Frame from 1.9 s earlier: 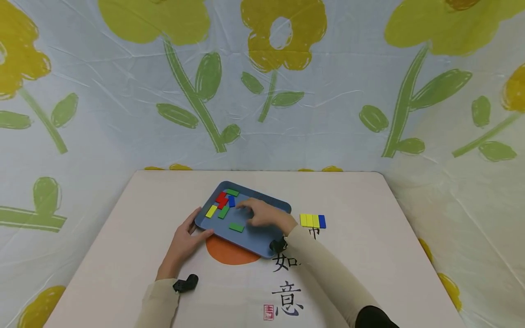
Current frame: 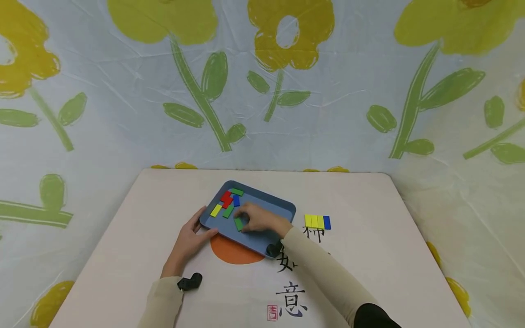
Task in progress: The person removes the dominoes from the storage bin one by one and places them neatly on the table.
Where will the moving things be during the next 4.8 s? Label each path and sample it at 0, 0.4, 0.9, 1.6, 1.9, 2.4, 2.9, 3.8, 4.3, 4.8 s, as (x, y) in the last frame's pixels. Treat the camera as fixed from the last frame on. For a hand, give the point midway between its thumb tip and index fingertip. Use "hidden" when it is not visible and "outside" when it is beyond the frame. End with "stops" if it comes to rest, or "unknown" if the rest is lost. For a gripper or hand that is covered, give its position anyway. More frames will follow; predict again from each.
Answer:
green domino: (239, 223) (240, 222) (253, 213) (293, 208) (305, 209) (325, 214) (334, 220) stops
right hand: (237, 226) (238, 224) (252, 216) (292, 208) (306, 210) (325, 215) (335, 221) stops

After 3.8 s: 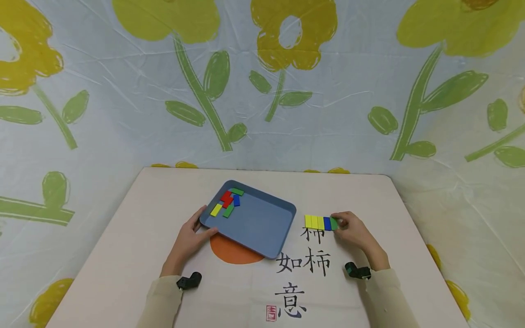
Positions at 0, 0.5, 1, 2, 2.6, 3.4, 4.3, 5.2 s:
red domino: (228, 202) (228, 202) (228, 202) (228, 202) (228, 202) (228, 202) (227, 203) (240, 212)
right hand: (335, 226) (334, 226) (334, 226) (334, 225) (325, 204) (267, 193) (226, 209) (240, 212)

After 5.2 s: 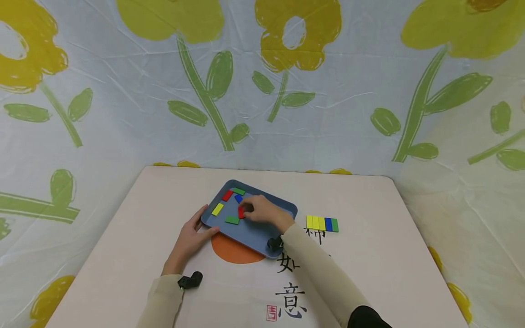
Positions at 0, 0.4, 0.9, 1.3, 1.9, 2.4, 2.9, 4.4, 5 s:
red domino: (241, 212) (241, 211) (244, 213) (250, 210) (273, 205) (308, 207) (336, 212) (342, 225) (341, 225)
right hand: (241, 212) (240, 212) (242, 214) (249, 213) (273, 206) (308, 208) (337, 213) (343, 227) (342, 227)

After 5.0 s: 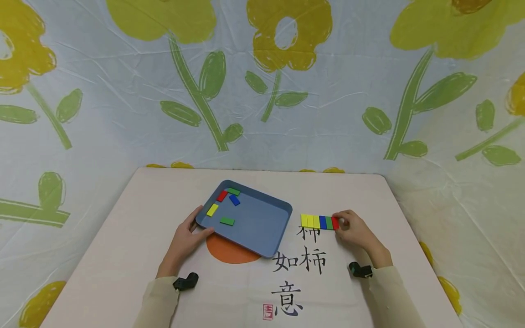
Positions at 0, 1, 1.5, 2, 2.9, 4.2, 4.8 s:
right hand: (336, 225) (333, 219) (312, 207) (279, 204) (232, 214) (224, 208) (228, 206)

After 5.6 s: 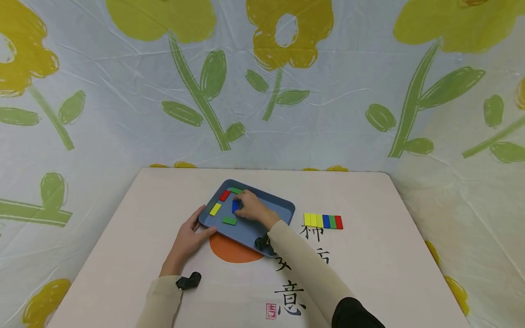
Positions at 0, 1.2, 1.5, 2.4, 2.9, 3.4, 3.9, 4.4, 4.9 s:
blue domino: (235, 207) (281, 207) (301, 210) (341, 221) (347, 222) stops
right hand: (233, 207) (281, 208) (301, 211) (342, 222) (348, 224) stops

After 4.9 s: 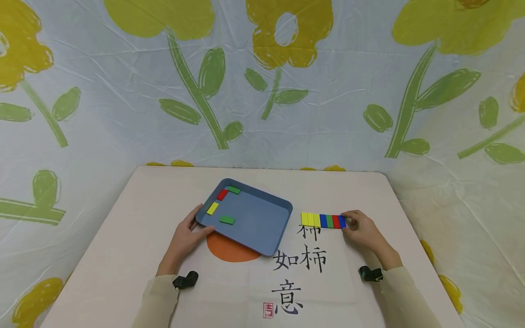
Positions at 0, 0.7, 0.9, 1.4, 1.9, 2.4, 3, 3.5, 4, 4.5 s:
right hand: (344, 224) (343, 224) (344, 224) (342, 221) (316, 197) (265, 192) (234, 210) (227, 216) (225, 218) (224, 220)

